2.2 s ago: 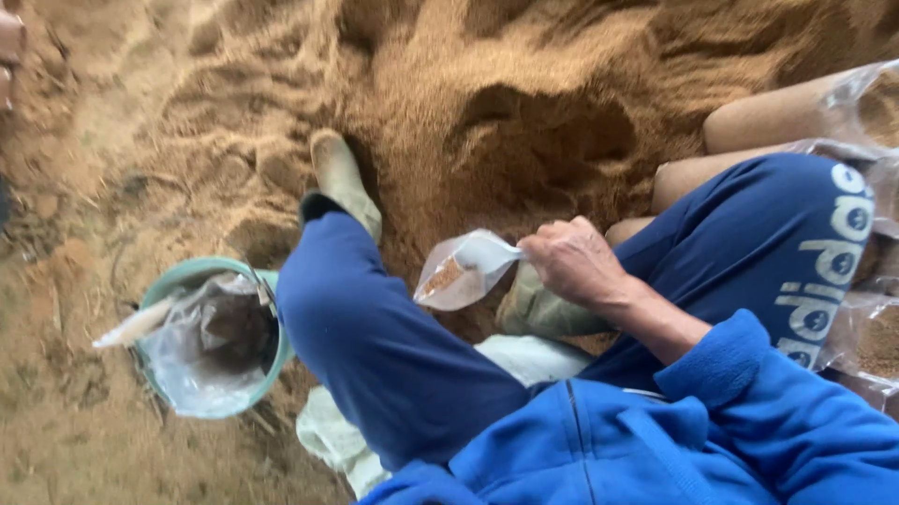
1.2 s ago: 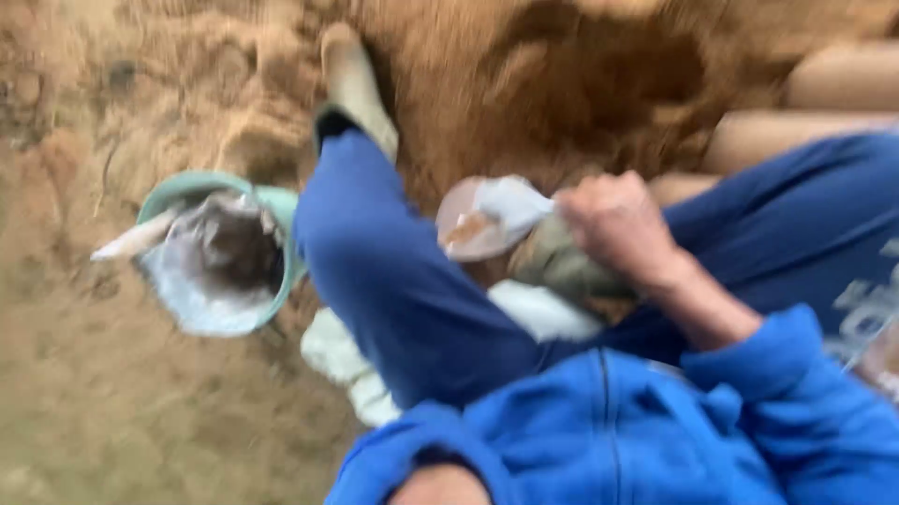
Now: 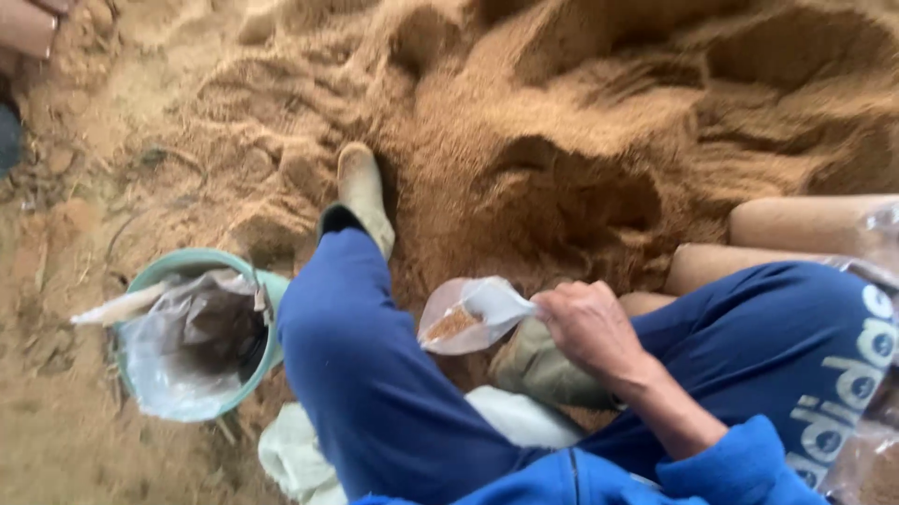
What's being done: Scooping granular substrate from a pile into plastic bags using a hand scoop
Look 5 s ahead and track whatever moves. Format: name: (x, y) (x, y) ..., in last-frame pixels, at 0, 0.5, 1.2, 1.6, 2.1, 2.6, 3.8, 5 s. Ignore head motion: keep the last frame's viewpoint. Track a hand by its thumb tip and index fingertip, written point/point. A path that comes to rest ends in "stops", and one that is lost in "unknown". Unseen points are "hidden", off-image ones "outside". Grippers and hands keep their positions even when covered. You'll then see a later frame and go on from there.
white plastic scoop: (500, 303) (520, 298) (591, 230) (558, 233) (542, 225) (528, 259) (581, 214) (544, 233)
clear plastic bag of substrate: (464, 317) (481, 319) (483, 316) (481, 309) (479, 316) (471, 317) (472, 315) (465, 312)
right hand: (537, 313)/(542, 315) (564, 310)/(565, 310) (620, 247)/(613, 249) (568, 244)/(562, 239) (574, 246)/(571, 237) (571, 285)/(559, 275) (605, 234)/(599, 233) (582, 257)/(578, 248)

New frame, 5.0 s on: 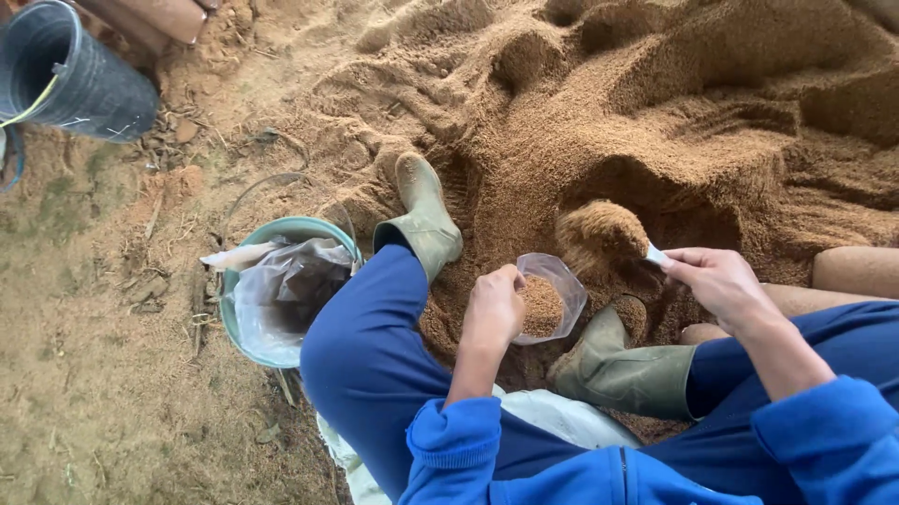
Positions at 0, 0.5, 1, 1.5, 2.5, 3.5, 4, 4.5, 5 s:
white plastic scoop: (627, 238) (560, 293) (530, 307) (533, 319) (660, 237) (605, 236) (599, 253) (554, 294) (611, 244)
clear plastic bag of substrate: (545, 299) (543, 310) (544, 298) (544, 299) (548, 306) (563, 291) (546, 299) (543, 312) (539, 304)
left hand: (505, 294)/(522, 292) (505, 294)/(516, 291) (504, 303)/(505, 305) (499, 297)/(504, 305) (513, 310)/(503, 318) (515, 285)/(515, 299) (507, 283)/(501, 296) (504, 290)/(503, 301) (501, 299)/(492, 307)
right hand: (663, 265)/(659, 257) (606, 317)/(596, 316) (547, 323)/(555, 337) (555, 329)/(556, 345) (676, 251)/(674, 251) (633, 257)/(632, 252) (638, 281)/(630, 270) (593, 317)/(582, 301) (647, 270)/(644, 273)

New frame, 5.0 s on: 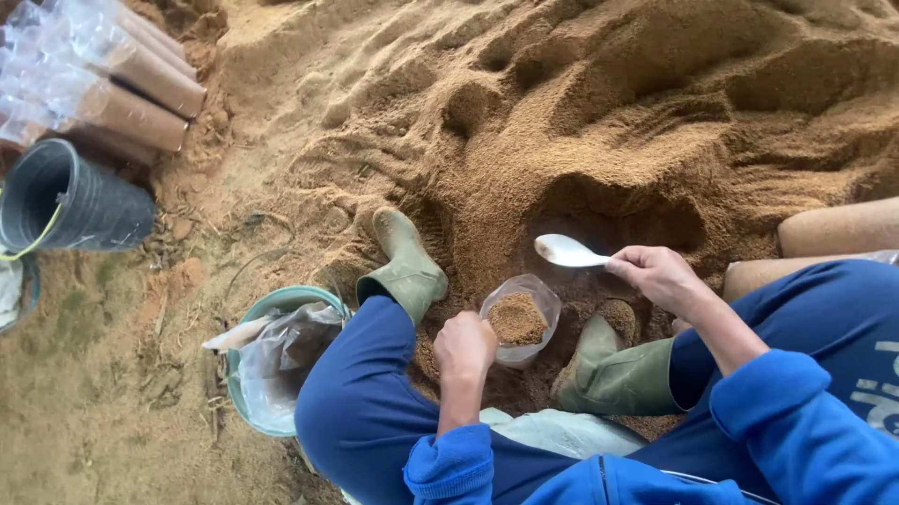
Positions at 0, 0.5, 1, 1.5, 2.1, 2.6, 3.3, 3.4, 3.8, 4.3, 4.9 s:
white plastic scoop: (570, 252) (576, 312) (568, 260) (572, 246) (539, 268) (616, 285) (603, 264) (597, 268) (584, 256) (584, 252) (523, 297)
right hand: (607, 270)/(607, 274) (585, 312)/(595, 322) (586, 274)/(587, 281) (601, 263)/(600, 266) (579, 286)/(583, 292) (635, 288)/(644, 299) (618, 281)/(609, 282) (612, 275)/(600, 269) (604, 272)/(601, 267) (609, 269)/(606, 263) (564, 311)/(567, 319)

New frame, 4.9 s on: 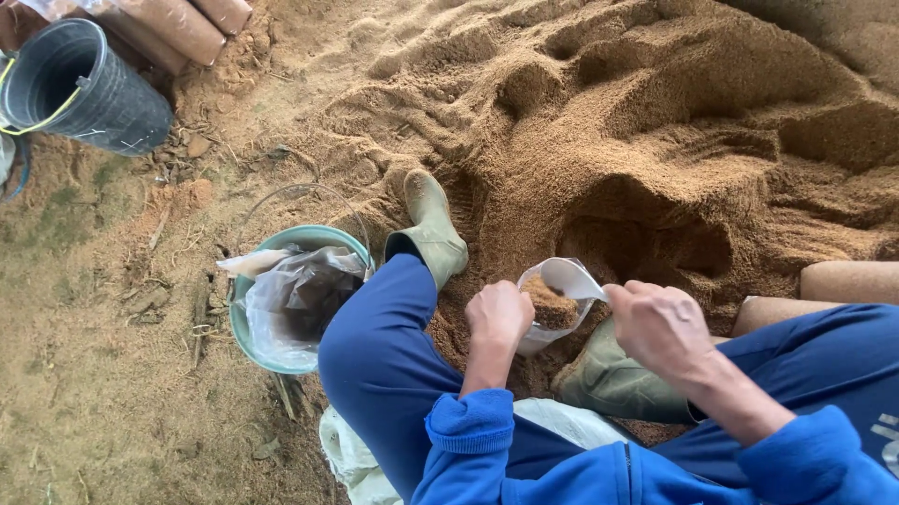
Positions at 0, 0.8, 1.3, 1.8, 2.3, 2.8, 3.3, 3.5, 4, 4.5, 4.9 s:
white plastic scoop: (573, 279) (552, 311) (556, 307) (560, 299) (558, 293) (620, 265) (608, 263) (605, 262) (555, 259) (544, 257) (605, 226)
clear plastic bag of substrate: (551, 309) (548, 309) (549, 311) (549, 314) (560, 316) (612, 284) (573, 290) (565, 293) (572, 330) (575, 315) (574, 308)
left hand: (519, 295)/(509, 304) (515, 314)/(507, 322) (515, 313)/(510, 321) (526, 304)/(519, 313) (535, 304)/(523, 313) (588, 283)/(565, 297) (536, 280)/(520, 292) (521, 299)/(511, 311) (521, 330)/(517, 339) (543, 318)/(532, 328) (540, 299)/(528, 313)
right hand: (615, 300)/(614, 309) (570, 314)/(574, 325) (575, 310)/(584, 320) (585, 308)/(588, 314) (585, 295)/(581, 300) (663, 277)/(653, 282) (634, 273)/(637, 283) (643, 273)/(647, 288) (578, 268)/(584, 284) (560, 258)/(570, 276) (608, 239)/(608, 251)

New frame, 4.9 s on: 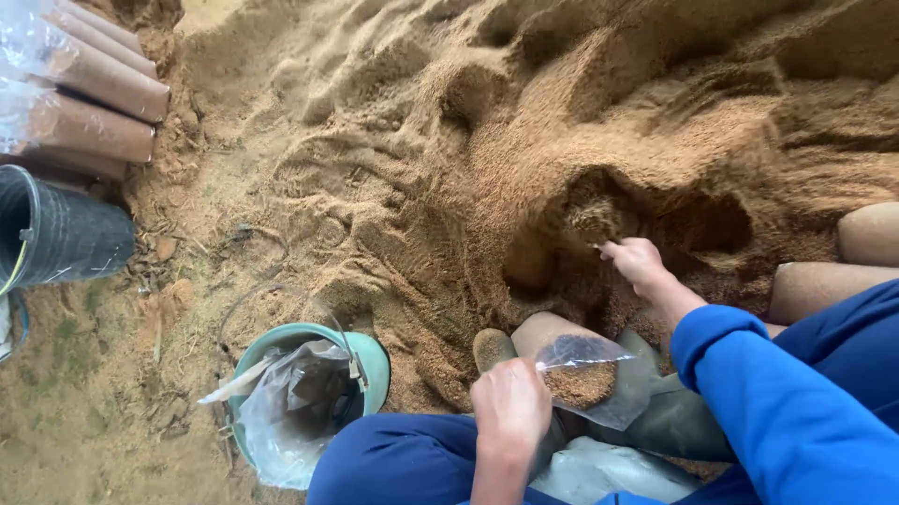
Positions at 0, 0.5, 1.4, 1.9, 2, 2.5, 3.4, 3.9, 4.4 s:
white plastic scoop: (594, 234) (593, 308) (628, 255) (599, 294) (584, 302) (584, 317) (573, 327) (590, 339) (637, 265)
clear plastic bag of substrate: (575, 370) (577, 368) (569, 346) (564, 338) (563, 332) (566, 355) (569, 358) (580, 362) (577, 332)
left hand: (534, 370)/(526, 386) (526, 362)/(520, 374) (520, 307)/(516, 324) (516, 293)/(517, 302) (516, 295)/(517, 304) (523, 319)/(518, 325) (524, 356)/(529, 368) (538, 361)/(548, 375) (530, 341)/(533, 358)
right hand: (601, 248)/(604, 260) (612, 319)/(621, 330) (647, 280)/(652, 291) (651, 323)/(648, 324) (637, 330)/(638, 332) (611, 335)/(625, 341) (610, 343)/(605, 336) (636, 339)/(632, 350) (668, 296)/(662, 304)

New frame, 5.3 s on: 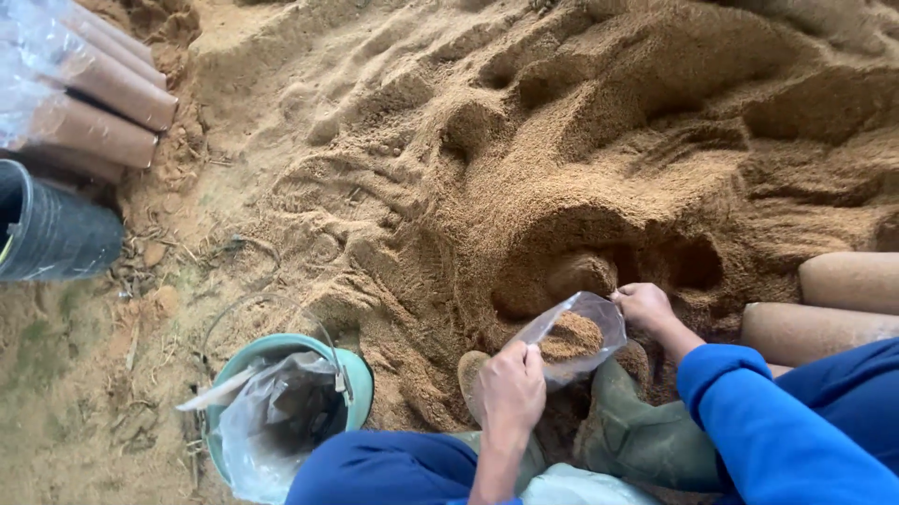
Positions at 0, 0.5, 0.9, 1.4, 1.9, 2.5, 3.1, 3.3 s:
white plastic scoop: (593, 281) (617, 273) (562, 338) (546, 366) (536, 368) (602, 310) (637, 302) hidden
clear plastic bag of substrate: (570, 341) (552, 358) (554, 367) (544, 363) (541, 371) (545, 372) (556, 365) (559, 367)
left hand: (530, 344)/(529, 376) (507, 348)/(513, 365) (510, 355)/(518, 364) (508, 371)/(514, 379) (488, 377)/(495, 382) (490, 379)/(489, 381) (508, 367)/(504, 368) (516, 367)/(508, 372)
right hand: (612, 294)/(616, 308) (648, 295)/(643, 291) (620, 361)/(603, 349) (574, 379)/(582, 383) (561, 377)/(572, 387) (640, 323)/(637, 319) (645, 313)/(654, 318) (610, 304)/(606, 300)

